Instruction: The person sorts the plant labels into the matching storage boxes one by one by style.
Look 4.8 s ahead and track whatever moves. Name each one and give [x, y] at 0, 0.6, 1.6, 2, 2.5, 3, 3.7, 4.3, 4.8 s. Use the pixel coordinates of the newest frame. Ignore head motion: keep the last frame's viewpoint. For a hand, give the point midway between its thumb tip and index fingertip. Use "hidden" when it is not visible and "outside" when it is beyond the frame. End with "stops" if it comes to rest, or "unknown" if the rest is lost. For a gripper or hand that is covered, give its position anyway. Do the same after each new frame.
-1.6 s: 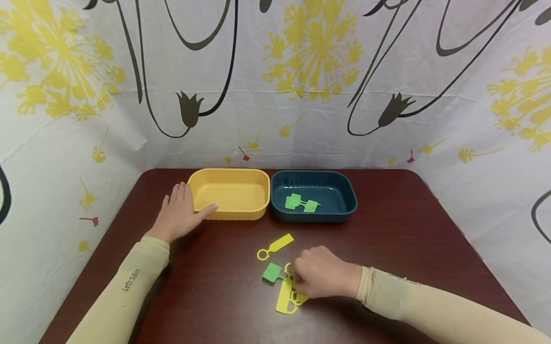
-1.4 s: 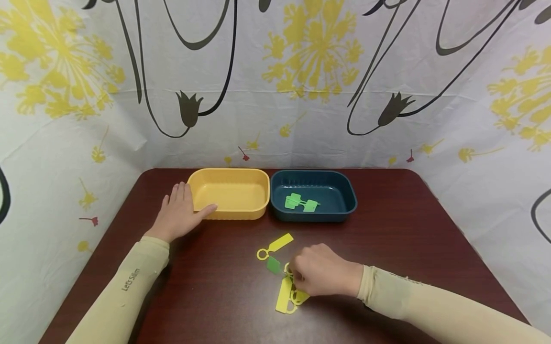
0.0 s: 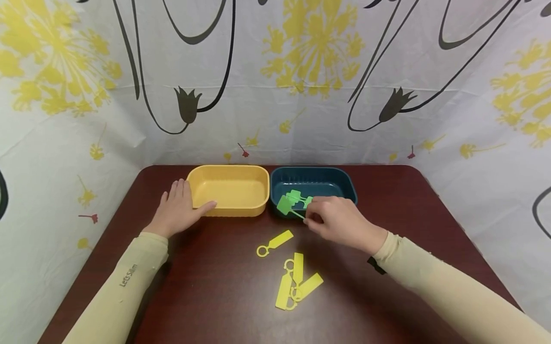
green T-shaped plant label: [288, 207] [298, 185] [304, 184] [303, 186] [304, 190] stops
right hand: [311, 224] [319, 200] [323, 194] [325, 197] [323, 199] [319, 197] [324, 195] [340, 194] [346, 190]

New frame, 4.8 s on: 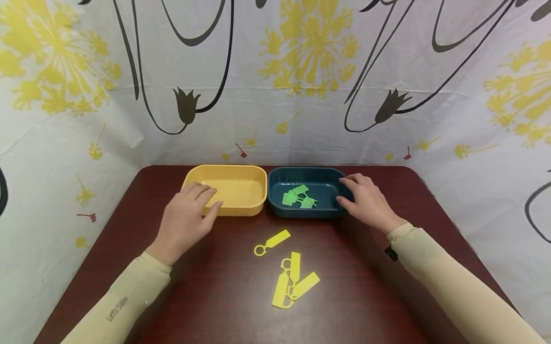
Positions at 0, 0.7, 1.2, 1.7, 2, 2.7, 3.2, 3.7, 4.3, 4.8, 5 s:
yellow ring plant label: [282, 287] [282, 287] [282, 287] [283, 283] [284, 283] [286, 284] [285, 275] [283, 270] [264, 238] [252, 212] [243, 199]
left hand: [223, 199] [258, 246] [277, 279] [285, 291] [285, 296] [276, 294] [276, 295] [266, 284] [252, 250] [241, 221] [232, 208]

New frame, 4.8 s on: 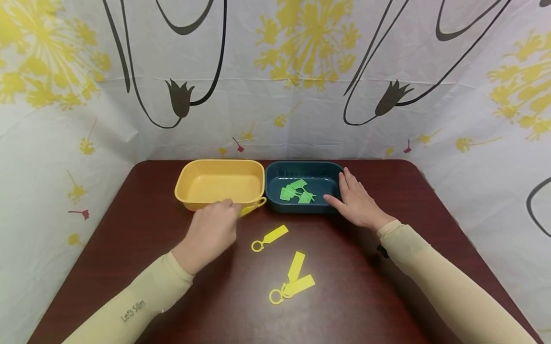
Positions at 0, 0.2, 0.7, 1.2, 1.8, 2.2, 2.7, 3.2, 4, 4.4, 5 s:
yellow ring plant label: [249, 208] [239, 196] [221, 176] [218, 175] [219, 186] [219, 188] [218, 188] [214, 189] stops
left hand: [238, 219] [228, 205] [212, 187] [208, 182] [214, 182] [215, 187] [215, 190] [213, 181] [231, 186] [244, 199] [260, 231]

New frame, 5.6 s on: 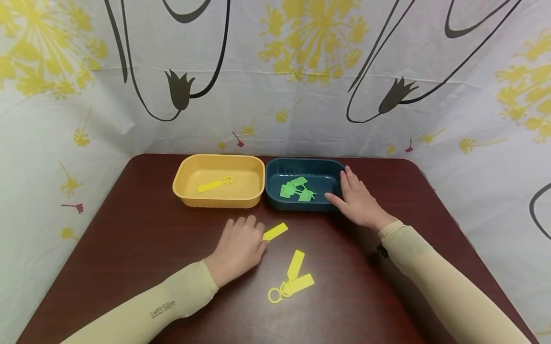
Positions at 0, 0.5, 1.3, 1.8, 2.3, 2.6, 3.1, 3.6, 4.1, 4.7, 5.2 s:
yellow ring plant label: [271, 234] [272, 234] [273, 233] [271, 231] [269, 230] [270, 230] [273, 228] [274, 227] [270, 222] [257, 202] [235, 180]
left hand: [267, 240] [268, 241] [265, 240] [264, 242] [265, 240] [268, 237] [271, 235] [269, 236] [263, 231] [251, 211] [228, 188]

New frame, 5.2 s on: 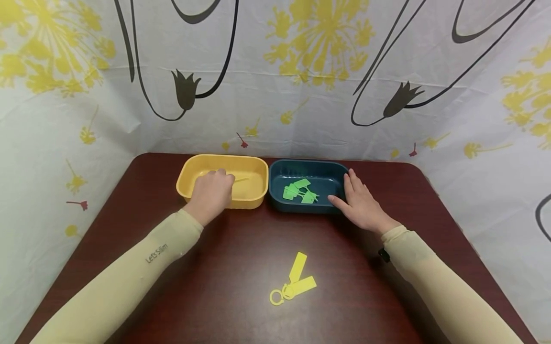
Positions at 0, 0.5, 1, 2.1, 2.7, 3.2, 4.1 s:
yellow ring plant label: [238, 181] [234, 178] [229, 184] [228, 187] [223, 187] [218, 187] [218, 187]
left hand: [232, 189] [227, 184] [225, 181] [226, 182] [234, 180] [263, 196] [316, 276]

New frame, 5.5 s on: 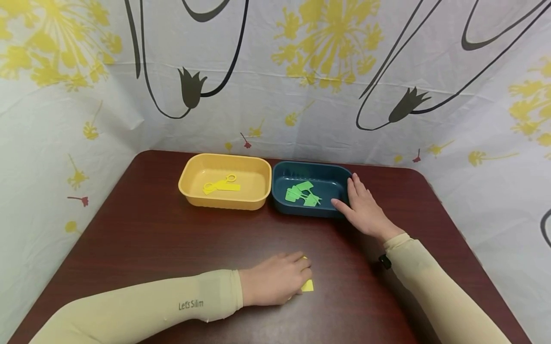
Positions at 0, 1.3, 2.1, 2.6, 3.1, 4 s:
yellow ring plant label: [305, 259] [313, 267] [316, 262] [295, 223] [269, 198] [235, 180]
yellow ring plant label: [305, 287] [304, 282] [305, 269] [289, 263] stops
left hand: [309, 284] [311, 274] [320, 261] [302, 221] [276, 197] [238, 180]

